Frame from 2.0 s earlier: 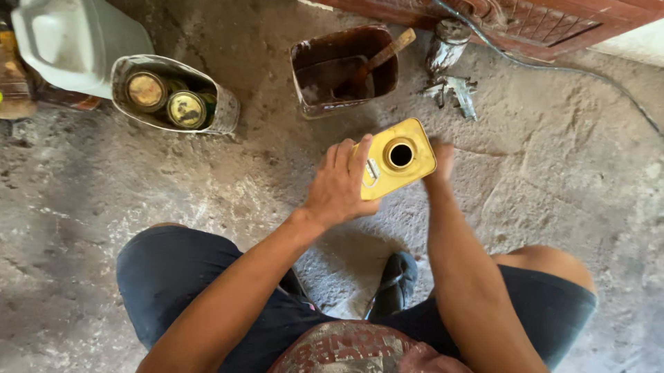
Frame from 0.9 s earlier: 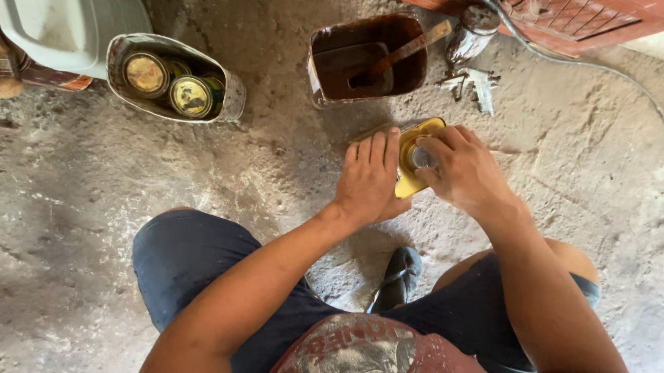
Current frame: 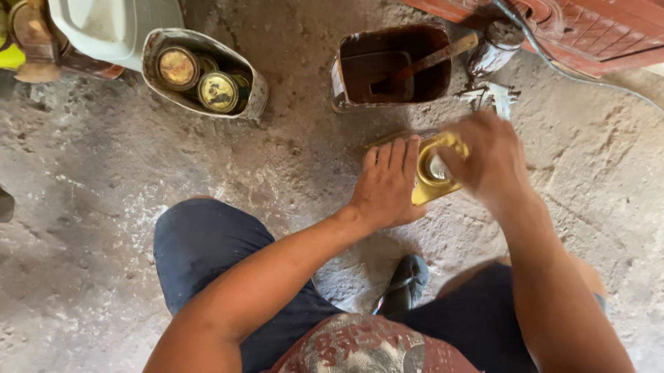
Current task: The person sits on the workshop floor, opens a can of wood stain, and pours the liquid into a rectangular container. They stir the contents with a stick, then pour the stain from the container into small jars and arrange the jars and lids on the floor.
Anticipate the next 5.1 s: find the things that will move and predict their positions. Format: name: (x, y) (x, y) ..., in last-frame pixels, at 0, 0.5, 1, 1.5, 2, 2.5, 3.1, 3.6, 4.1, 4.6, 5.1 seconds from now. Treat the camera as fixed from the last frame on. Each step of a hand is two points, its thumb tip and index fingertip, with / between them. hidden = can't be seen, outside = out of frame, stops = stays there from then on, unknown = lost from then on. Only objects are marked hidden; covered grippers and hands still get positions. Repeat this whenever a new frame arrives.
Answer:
yellow-topped rectangular wood stain can: (425, 168) (424, 172) (426, 165) (427, 165) (430, 167) (446, 162) (534, 129) (542, 112) (547, 104) (567, 96) (567, 95)
small round silver cap: (440, 166) (440, 166) (440, 166) (440, 164) (513, 136) (457, 158) (401, 180) hidden hidden hidden hidden
left hand: (423, 209)/(411, 138) (422, 209)/(412, 144) (423, 209)/(412, 135) (422, 206)/(412, 133) (421, 211)/(407, 133) (450, 203)/(398, 140) (521, 135)/(436, 113) (480, 90)/(473, 114) (473, 80)/(476, 102) (471, 75)/(481, 94) (474, 72)/(485, 92)
right hand: (435, 148)/(442, 128) (386, 101)/(389, 100) (545, 68)/(535, 81) (427, 182)/(456, 154) (488, 138)/(510, 122) (484, 142)/(489, 171) (623, 141)/(639, 130) (646, 109)/outside (657, 89)/outside outside outside

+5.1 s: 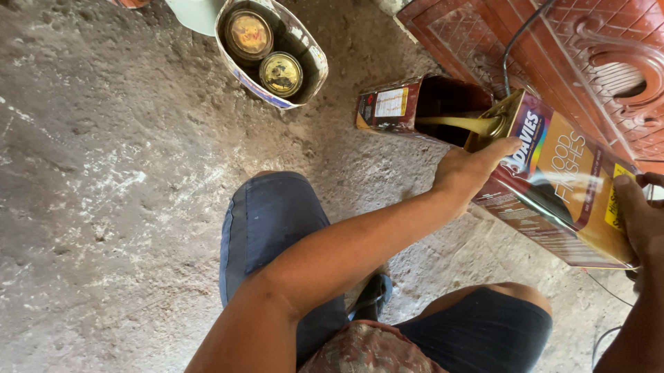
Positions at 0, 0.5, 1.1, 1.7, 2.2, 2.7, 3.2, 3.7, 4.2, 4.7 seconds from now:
yellow-topped rectangular wood stain can: (552, 178) (504, 187) (476, 204) (465, 209) (460, 205) (462, 207) (466, 210) outside (432, 26) outside
small round silver cap: hidden hidden hidden hidden (451, 201) (454, 201) (493, 186) (573, 155) hidden hidden
left hand: (516, 144)/(506, 159) (531, 180)/(455, 145) (437, 229)/(460, 165) (405, 230)/(439, 171) (406, 231)/(439, 172) (407, 230)/(426, 164) (404, 227)/(419, 167) (486, 222)/(507, 116) unknown
right hand: (620, 183)/(639, 181) (540, 214)/(538, 215) (412, 188)/(420, 178) (478, 190)/(502, 177) (441, 213)/(451, 199) (457, 199)/(487, 172) (444, 154)/(471, 129) (529, 185)/(559, 167) (478, 181)/(506, 164) (464, 203)/(485, 184)

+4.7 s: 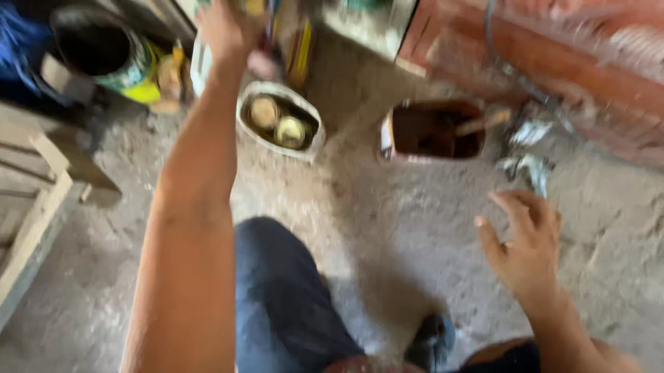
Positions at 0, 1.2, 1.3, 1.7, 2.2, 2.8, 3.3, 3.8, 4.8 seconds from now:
yellow-topped rectangular wood stain can: (278, 41) (288, 82) stops
open rectangular mixing tin: (433, 131) (429, 134) (431, 134) (428, 137) (422, 139) stops
wooden stirring stick: (474, 125) (478, 147) (496, 142) (484, 144) (458, 149) (456, 150) (474, 147) (460, 147) (479, 148)
small can with black-smudged yellow lid: (290, 132) (290, 132) (290, 132) (290, 132) (290, 132) (290, 132) (290, 132) (288, 131) (349, 175)
left hand: (272, 6)/outside (394, 144)/(385, 142) (391, 141)/(384, 139) (383, 131)/(381, 130) (382, 137)/(378, 132) (391, 139)/(379, 150) (392, 140)/(380, 146) (295, 126)/(279, 109) (339, 196)/(328, 163)
right hand: (480, 220)/(495, 195) (461, 143)/(465, 142) (475, 139)/(482, 138) (470, 140)/(474, 140) (452, 149)/(456, 142) (453, 150)/(458, 140) (460, 147)/(464, 143) (454, 148)/(458, 143) (465, 146)/(469, 139)

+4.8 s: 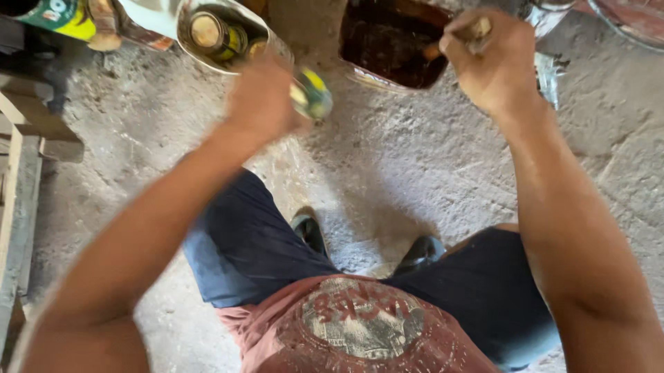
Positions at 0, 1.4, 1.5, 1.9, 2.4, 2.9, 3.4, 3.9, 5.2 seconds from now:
wooden stirring stick: (454, 39) (441, 54) (442, 52) (434, 48) (441, 48) (446, 41) (459, 40) (455, 44) (443, 49)
small can with black-smudged yellow lid: (309, 95) (387, 135) stops
small can with orange-stained lid: (213, 33) (210, 28) (212, 30) (349, 130) (334, 123) (356, 126) (358, 125) (351, 125) (348, 135)
small yellow-green can of reddish tint: hidden (257, 51) (257, 51) (257, 51) (257, 51) (257, 51) (257, 51) (257, 51) (214, 29)
small round red-stained lid: hidden (257, 50) (257, 50) (257, 50) (257, 50) (257, 50) (257, 50) (257, 50) (195, 11)
left hand: (306, 123)/(289, 84) (224, 47)/(198, 16) (228, 62)/(205, 14) (353, 138)/(351, 130) (247, 60)/(221, 42) (351, 138)/(357, 124) (358, 131)/(357, 123) (367, 133)/(367, 131) (206, 48)/outside
right hand: (444, 42)/(449, 32) (440, 58)/(443, 48) (444, 59)/(446, 48) (423, 56)/(430, 40) (436, 47)/(444, 37) (452, 45)/(456, 35) (454, 45)/(459, 34) (447, 45)/(456, 37) (441, 46)/(450, 33)

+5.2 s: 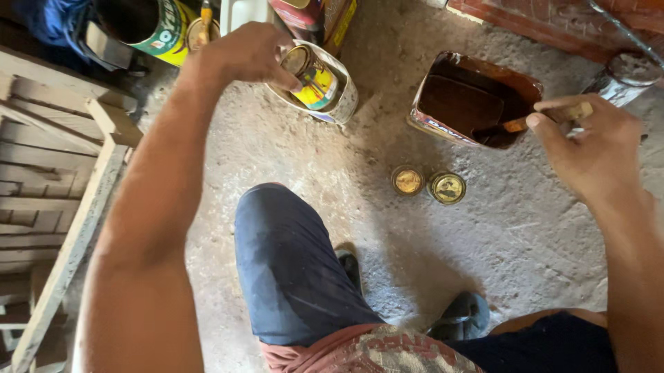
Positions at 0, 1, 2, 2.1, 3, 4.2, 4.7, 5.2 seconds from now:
wooden stirring stick: (534, 120) hidden (531, 107) (529, 107) hidden hidden hidden hidden
small can with orange-stained lid: (407, 181) (407, 181) (312, 76) (319, 72) (325, 96) stops
small yellow-green can of reddish tint: (309, 78) (502, 230) (488, 213) stops
small round red-stained lid: (295, 61) (511, 232) (495, 218) stops
left hand: (294, 91)/(288, 49) (489, 233)/(501, 219) (334, 84)/(297, 54) (341, 82)/(308, 56) (390, 116)/(377, 141) unknown

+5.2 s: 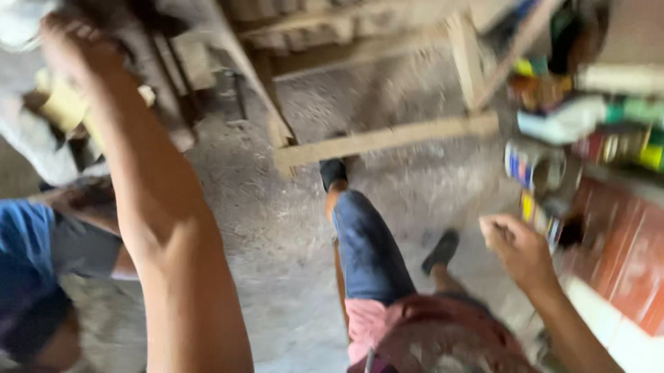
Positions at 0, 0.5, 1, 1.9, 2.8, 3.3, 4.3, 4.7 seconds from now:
small yellow-green can of reddish tint: (489, 251) (489, 251) (489, 251) (490, 254) (481, 245) (482, 246) (497, 257) (559, 216)
small round red-stained lid: (499, 260) (499, 260) (499, 260) (501, 262) (492, 255) (470, 247) (474, 244) (476, 243)
flat metal prying tool: hidden (512, 299) (541, 277) (504, 266) (494, 260) (491, 250) hidden hidden
left hand: outside (505, 296)/(498, 298) (508, 280)/(509, 268) (504, 261)/(511, 259) (480, 255)/(497, 251) (467, 253)/(473, 238) (494, 265)/(509, 257) (556, 226)/(588, 212)
right hand: (486, 229)/(485, 224) (538, 313)/(549, 298) (539, 284)/(546, 280) (509, 263)/(505, 263) (498, 255)/(490, 256) (495, 248)/(492, 248) (534, 243)/(542, 242) (529, 241)/(541, 240)

